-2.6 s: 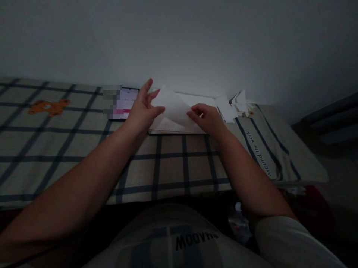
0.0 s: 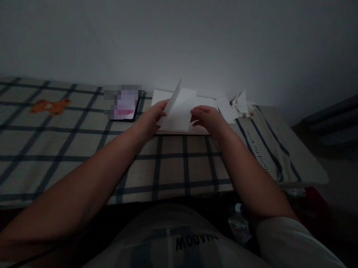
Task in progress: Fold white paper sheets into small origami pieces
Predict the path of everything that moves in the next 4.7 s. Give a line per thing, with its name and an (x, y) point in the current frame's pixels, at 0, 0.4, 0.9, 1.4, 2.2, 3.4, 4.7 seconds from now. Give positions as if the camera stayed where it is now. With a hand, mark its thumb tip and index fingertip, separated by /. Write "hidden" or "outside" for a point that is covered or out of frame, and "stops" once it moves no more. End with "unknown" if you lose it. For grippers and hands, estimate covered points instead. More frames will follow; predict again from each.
small white paper sheet: (179, 109) (175, 107) (177, 109) (180, 120) stops
left hand: (166, 111)/(174, 104) (162, 108)/(164, 104) (163, 112)/(161, 92) (178, 127)/(179, 124) (174, 133)/(174, 125) (171, 127)/(176, 119) unknown
right hand: (189, 111)/(190, 115) (191, 117)/(194, 114) (191, 119)/(189, 121) (183, 134)/(180, 130) (189, 133)/(185, 133) (190, 124)/(193, 126) (191, 125)/(185, 124)

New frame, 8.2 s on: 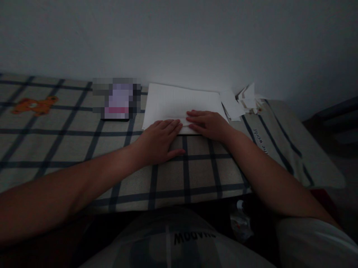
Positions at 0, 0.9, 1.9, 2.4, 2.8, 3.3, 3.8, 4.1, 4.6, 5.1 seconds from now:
left hand: (185, 151)/(182, 125) (185, 150)/(183, 124) (185, 151)/(182, 125) (185, 151)/(182, 125) (185, 151)/(183, 125) (185, 150)/(182, 125) (178, 149)/(173, 125) (173, 148)/(162, 124) (176, 140)/(158, 131) (171, 124)/(168, 125)
right hand: (191, 126)/(184, 120) (195, 124)/(189, 122) (189, 131)/(186, 130) (194, 129)/(198, 132) (196, 128)/(202, 131) (189, 131)/(189, 132) (188, 130)/(192, 134) (188, 129)/(193, 134) (189, 128)/(187, 126) (193, 119)/(190, 121)

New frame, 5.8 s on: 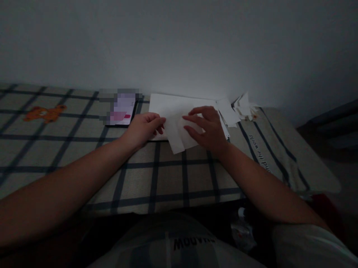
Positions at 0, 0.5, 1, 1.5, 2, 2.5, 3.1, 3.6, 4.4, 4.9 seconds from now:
left hand: (166, 120)/(162, 128) (172, 125)/(167, 131) (172, 127)/(169, 130) (173, 113)/(165, 120) (175, 115)/(168, 123) (174, 115)/(170, 120) (177, 115)/(171, 122) (177, 117)/(174, 120) stops
right hand: (185, 128)/(182, 119) (188, 119)/(191, 124) (187, 121)/(191, 123) (186, 117)/(193, 121) (183, 115)/(195, 118) (185, 111)/(189, 117) (180, 116)/(184, 123) (181, 113)/(186, 123) (181, 113)/(186, 122) (180, 114)/(189, 122)

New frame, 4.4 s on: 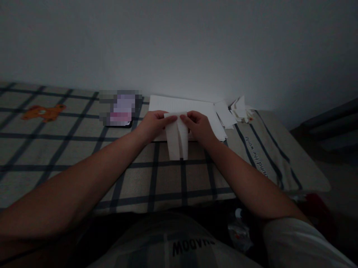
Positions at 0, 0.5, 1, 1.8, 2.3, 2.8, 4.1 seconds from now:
small white paper sheet: (177, 136) (178, 137) (176, 137) (178, 129) (175, 122) (177, 116) (178, 108)
left hand: (177, 117)/(174, 121) (178, 119)/(173, 123) (177, 120)/(173, 122) (179, 125)/(175, 127) (175, 118)/(171, 122) (177, 121)/(172, 124) (175, 117)/(171, 123)

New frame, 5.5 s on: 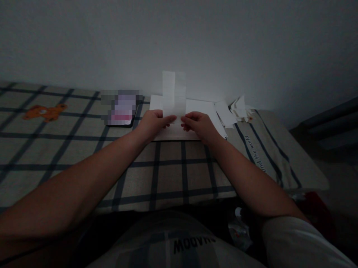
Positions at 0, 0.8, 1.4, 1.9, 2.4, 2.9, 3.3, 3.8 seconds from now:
small white paper sheet: (174, 100) (174, 111) (174, 118) (174, 123) (174, 129) (173, 134) stops

